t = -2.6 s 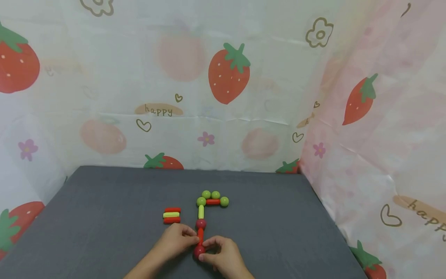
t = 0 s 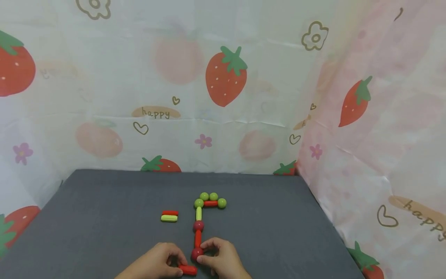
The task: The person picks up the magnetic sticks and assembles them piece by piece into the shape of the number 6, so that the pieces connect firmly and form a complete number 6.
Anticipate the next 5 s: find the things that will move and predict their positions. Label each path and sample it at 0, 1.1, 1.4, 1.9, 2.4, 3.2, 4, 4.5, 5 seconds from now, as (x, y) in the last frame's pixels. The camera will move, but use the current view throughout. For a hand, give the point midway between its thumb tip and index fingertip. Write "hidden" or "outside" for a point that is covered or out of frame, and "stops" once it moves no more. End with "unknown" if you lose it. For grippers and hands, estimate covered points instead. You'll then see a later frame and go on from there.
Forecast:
red magnetic stick: (187, 270) (195, 273) (195, 273) (195, 272) (196, 273) (213, 240) (212, 224) stops
left hand: (184, 259) (194, 247) stops
right hand: (198, 246) (201, 248) (200, 259) (199, 265) (199, 265) (213, 233) (212, 218) stops

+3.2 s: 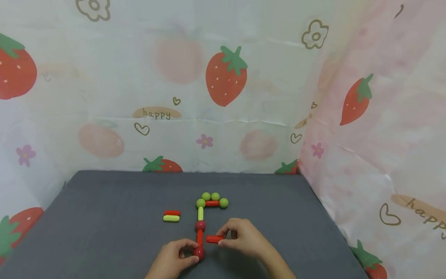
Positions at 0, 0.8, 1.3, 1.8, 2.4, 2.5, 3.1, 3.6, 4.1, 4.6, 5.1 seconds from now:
red magnetic stick: (215, 239) (214, 224) (213, 226) stops
red magnetic stick: (172, 212) (172, 212) (172, 212) (172, 212) (172, 212) (172, 212) (172, 212) (172, 212) (171, 213) (171, 213) (178, 203)
right hand: (215, 233) (214, 218) (212, 219) (213, 220) (214, 219) (213, 216) (191, 192) (177, 199) (176, 207) (176, 207) (182, 198)

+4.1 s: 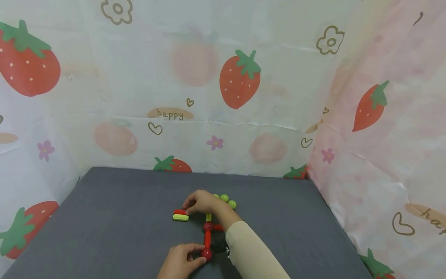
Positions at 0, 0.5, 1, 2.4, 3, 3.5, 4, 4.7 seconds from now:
red magnetic stick: (181, 212) (181, 212) (189, 203) (221, 241) (223, 251) (221, 255) stops
left hand: (206, 247) (206, 247) (206, 246) (207, 247) (206, 247) (206, 247) (206, 233) (218, 220)
right hand: (186, 206) (185, 207) (192, 198) (222, 234) (224, 243) stops

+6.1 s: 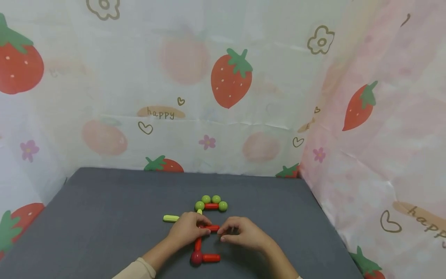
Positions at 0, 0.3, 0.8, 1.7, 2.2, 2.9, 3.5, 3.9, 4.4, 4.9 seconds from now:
green magnetic ball: (216, 199) (216, 199) (216, 199) (216, 199) (216, 199) (223, 203) (227, 222) (226, 228) stops
right hand: (218, 228) (222, 206) (220, 189) (213, 192) (213, 192) (219, 196) (223, 214) (223, 219) stops

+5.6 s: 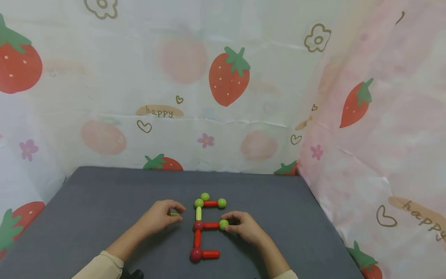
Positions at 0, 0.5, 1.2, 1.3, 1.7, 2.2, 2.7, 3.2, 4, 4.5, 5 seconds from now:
yellow-green magnetic stick: (174, 215) (171, 216) (173, 215) (175, 215) (190, 221) (203, 228) (210, 235) (213, 241) stops
left hand: (185, 210) (171, 210) (172, 211) (174, 211) (187, 217) (199, 223) (205, 229) (208, 233) (210, 234) (210, 235) (210, 226)

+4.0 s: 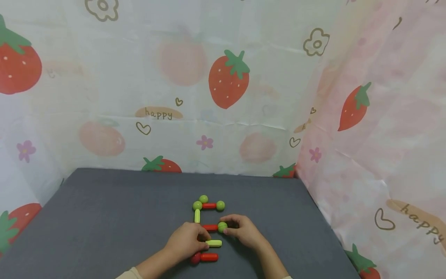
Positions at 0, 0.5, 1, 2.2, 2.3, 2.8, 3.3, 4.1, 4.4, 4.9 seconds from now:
yellow-green magnetic stick: (213, 243) (214, 244) (214, 244) (214, 244) (214, 244) (214, 244) (214, 244) (214, 244) (215, 243) (222, 236)
left hand: (209, 237) (209, 237) (209, 229) (208, 223) stops
right hand: (219, 219) (219, 219) (219, 219) (219, 219) (220, 218) (216, 223) (213, 235) (211, 239) (212, 238) (218, 231)

